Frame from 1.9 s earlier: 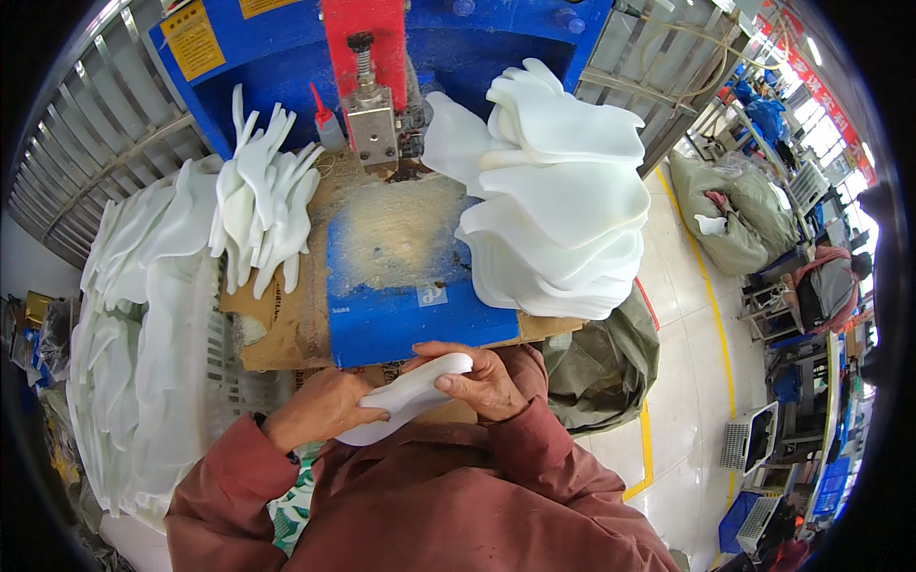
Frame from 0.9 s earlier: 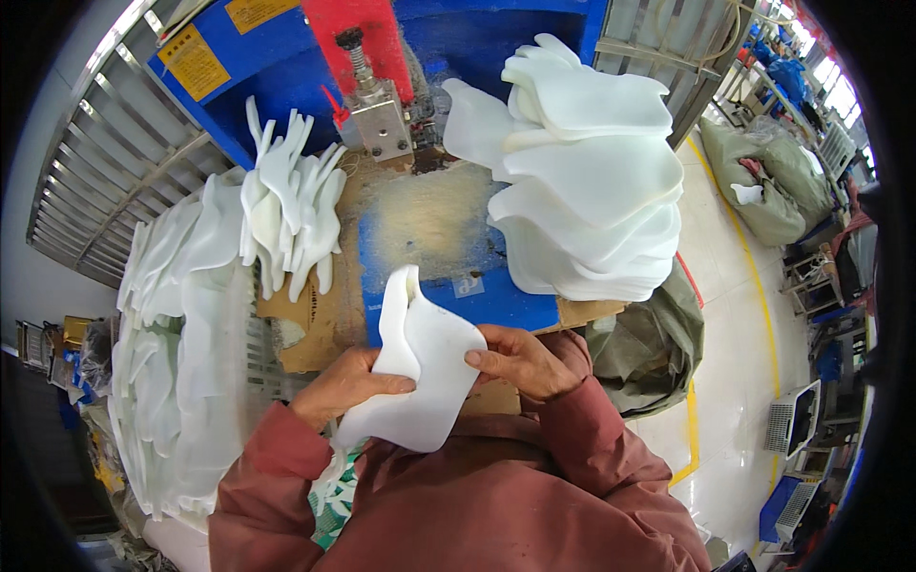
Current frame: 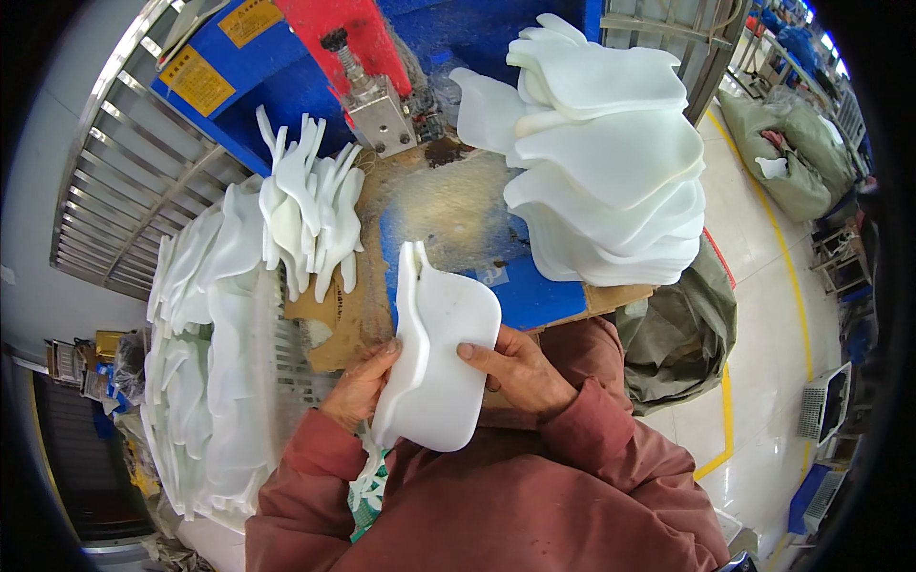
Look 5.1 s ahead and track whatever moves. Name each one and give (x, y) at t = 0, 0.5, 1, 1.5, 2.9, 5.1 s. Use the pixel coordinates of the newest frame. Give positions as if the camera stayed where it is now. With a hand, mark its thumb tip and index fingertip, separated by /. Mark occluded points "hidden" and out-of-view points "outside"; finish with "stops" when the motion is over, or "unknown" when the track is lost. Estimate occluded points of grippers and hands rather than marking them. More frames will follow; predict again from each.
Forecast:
white foam panel with padded edge: (438, 357) (439, 354) (445, 354) (456, 370) (404, 368) hidden
left hand: (393, 341)/(416, 337) (400, 353)/(417, 342) (412, 363)/(423, 356) (438, 380)/(435, 375) (316, 418)/(330, 381) (151, 395)/(142, 368)
right hand: (463, 351)/(447, 339) (462, 351)/(444, 340) (467, 357)/(451, 339) (447, 340)/(446, 327) (453, 276)/(451, 269) (562, 224)/(550, 185)

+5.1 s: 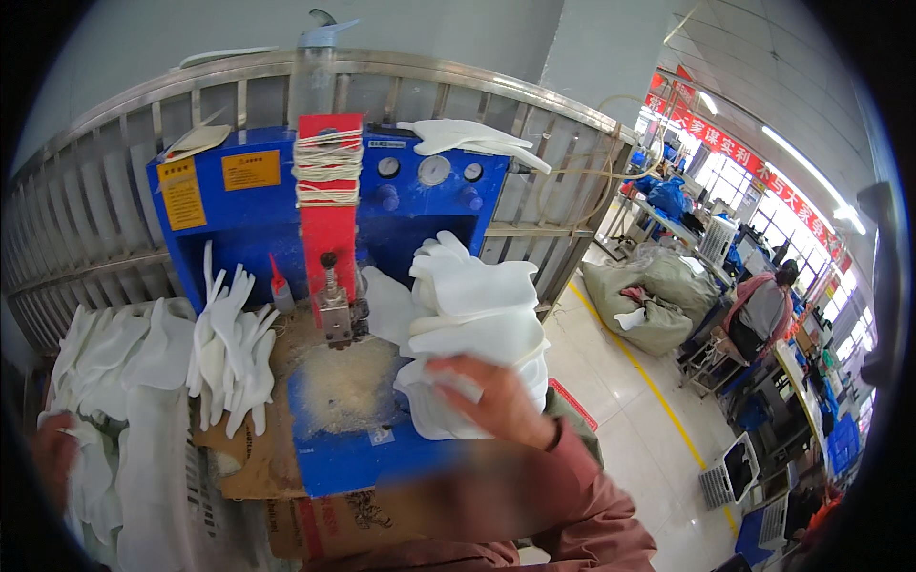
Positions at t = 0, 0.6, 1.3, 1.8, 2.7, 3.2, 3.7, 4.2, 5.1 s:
flat white foam panel: (479, 287) (479, 287) (479, 287) (479, 287) (466, 288) (470, 282) (409, 384) (308, 457) (281, 421)
left hand: (73, 461)/(66, 430) (302, 502)/(308, 482) (306, 478)/(312, 466) (309, 476)/(317, 464) (327, 503)/(337, 490) (334, 495)/(343, 481) (355, 462)/(366, 421) (277, 463)/(273, 438) (239, 430)/(235, 405)
right hand: (441, 395)/(434, 370) (470, 318)/(468, 304) (424, 174)/(424, 141) (442, 259)/(441, 217) (467, 323)/(462, 286) (509, 269)/(493, 248) (454, 429)/(429, 410) (386, 422)/(380, 410) (337, 395)/(329, 387)

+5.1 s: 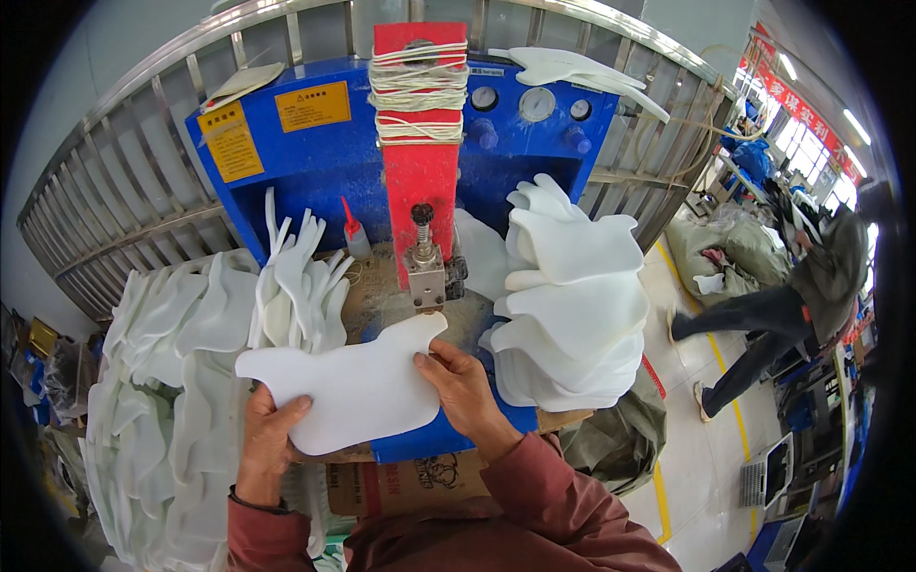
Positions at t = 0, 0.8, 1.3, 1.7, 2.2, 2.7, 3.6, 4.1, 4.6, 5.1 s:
flat white foam panel: (353, 392) (357, 391) (379, 375) (397, 365) (428, 354) (456, 352) (428, 344) (427, 340) (457, 353) (479, 361)
left hand: (305, 400)/(302, 371) (308, 398)/(306, 368) (325, 381)/(329, 354) (345, 369)/(347, 344) (375, 354)/(378, 333) (404, 357)/(407, 338) (374, 345)/(376, 323) (373, 340)/(375, 318) (402, 357)/(402, 329) (423, 366)/(426, 330)
right hand: (419, 358)/(409, 347) (421, 357)/(411, 345) (444, 345)/(433, 335) (465, 337)/(456, 328) (496, 325)/(489, 314) (527, 324)/(522, 310) (497, 316)/(493, 306) (494, 311)/(490, 298) (528, 326)/(522, 311) (551, 336)/(545, 321)

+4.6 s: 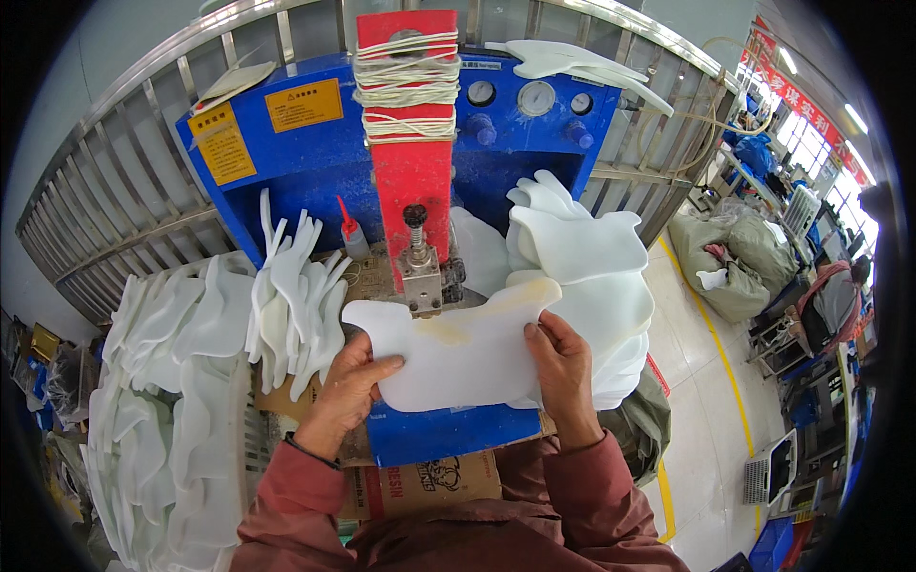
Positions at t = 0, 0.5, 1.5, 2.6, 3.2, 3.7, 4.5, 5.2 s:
flat white foam panel: (457, 356) (479, 365) (511, 374) (412, 434) (403, 419) hidden hidden (383, 447)
left hand: (400, 361)/(401, 332) (422, 370)/(424, 333) (459, 375)/(461, 343) (293, 431)/(294, 422) (285, 310)/(271, 280) (283, 399)/(284, 378) (332, 425)/(338, 410) (339, 463)/(338, 445)
right hand: (529, 328)/(524, 312) (553, 338)/(547, 322) (589, 350)/(583, 334) (456, 415)/(462, 413) (452, 428)/(454, 425) (399, 464)/(395, 412) (404, 502)/(387, 457) (435, 482)/(410, 446)

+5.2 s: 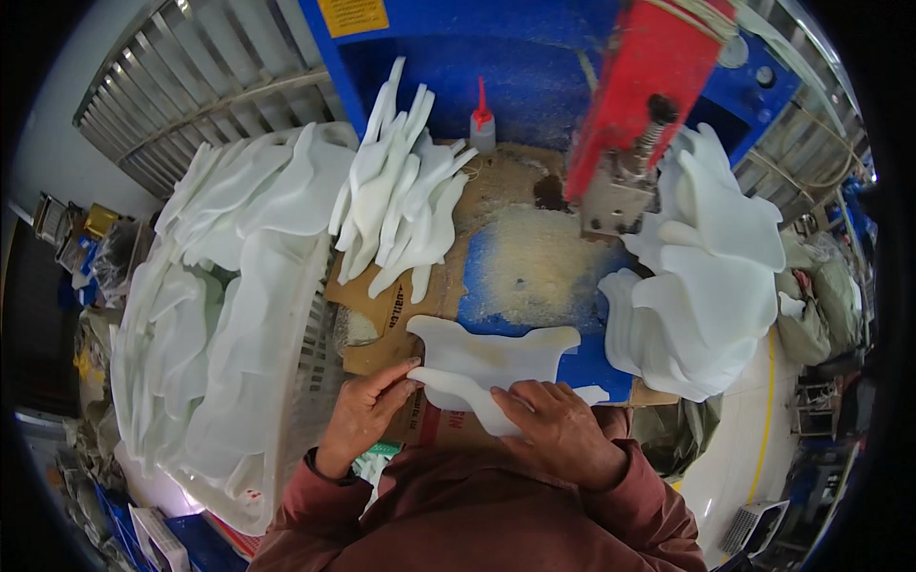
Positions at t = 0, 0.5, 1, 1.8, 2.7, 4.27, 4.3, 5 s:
curved white foam strip: (484, 402) (464, 358) (468, 354) (478, 352) (486, 352) (482, 344) stops
left hand: (404, 392)/(408, 370) (395, 337)/(395, 324) (395, 333)/(395, 323) (404, 332)/(398, 328) (458, 360)/(454, 342) (513, 368)/(519, 346) stops
right hand: (508, 440)/(498, 394) (472, 394)/(462, 349) (468, 383)/(460, 343) (475, 372)/(470, 346) (539, 368)/(538, 353) (559, 346)/(562, 337) (562, 347)/(564, 340) (564, 340)/(565, 331)

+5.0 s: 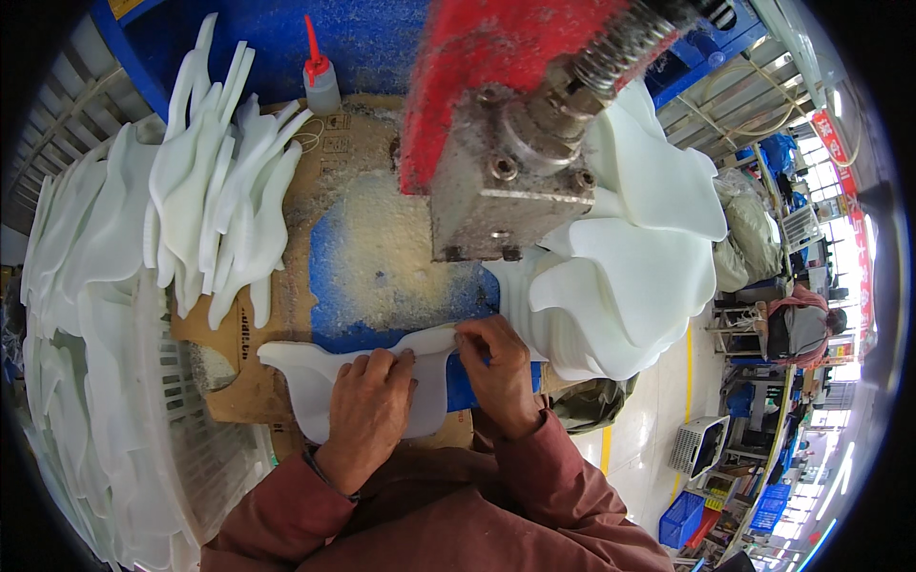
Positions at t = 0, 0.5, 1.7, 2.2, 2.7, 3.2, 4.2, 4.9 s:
flat white foam panel: (365, 392) (363, 391) (384, 378) (362, 368) (347, 430) (376, 436) (422, 458) (404, 456)
curved white foam strip: (365, 360) (363, 360) (383, 345) (364, 345) (341, 383) (366, 405) (409, 419) (391, 414)
left hand: (406, 384)/(409, 356) (412, 383)/(410, 355) (340, 272)/(354, 267) (301, 392)/(325, 376) (238, 381)/(279, 353) (307, 430)/(296, 384) (302, 422)/(311, 395) (321, 463)/(324, 429)
right hand: (463, 340)/(462, 329) (467, 329)/(464, 319) (407, 405)/(389, 385) (428, 374)/(405, 360) (425, 454)/(394, 449) (481, 424)/(483, 365) (494, 373)/(477, 352) (491, 373)/(478, 330)

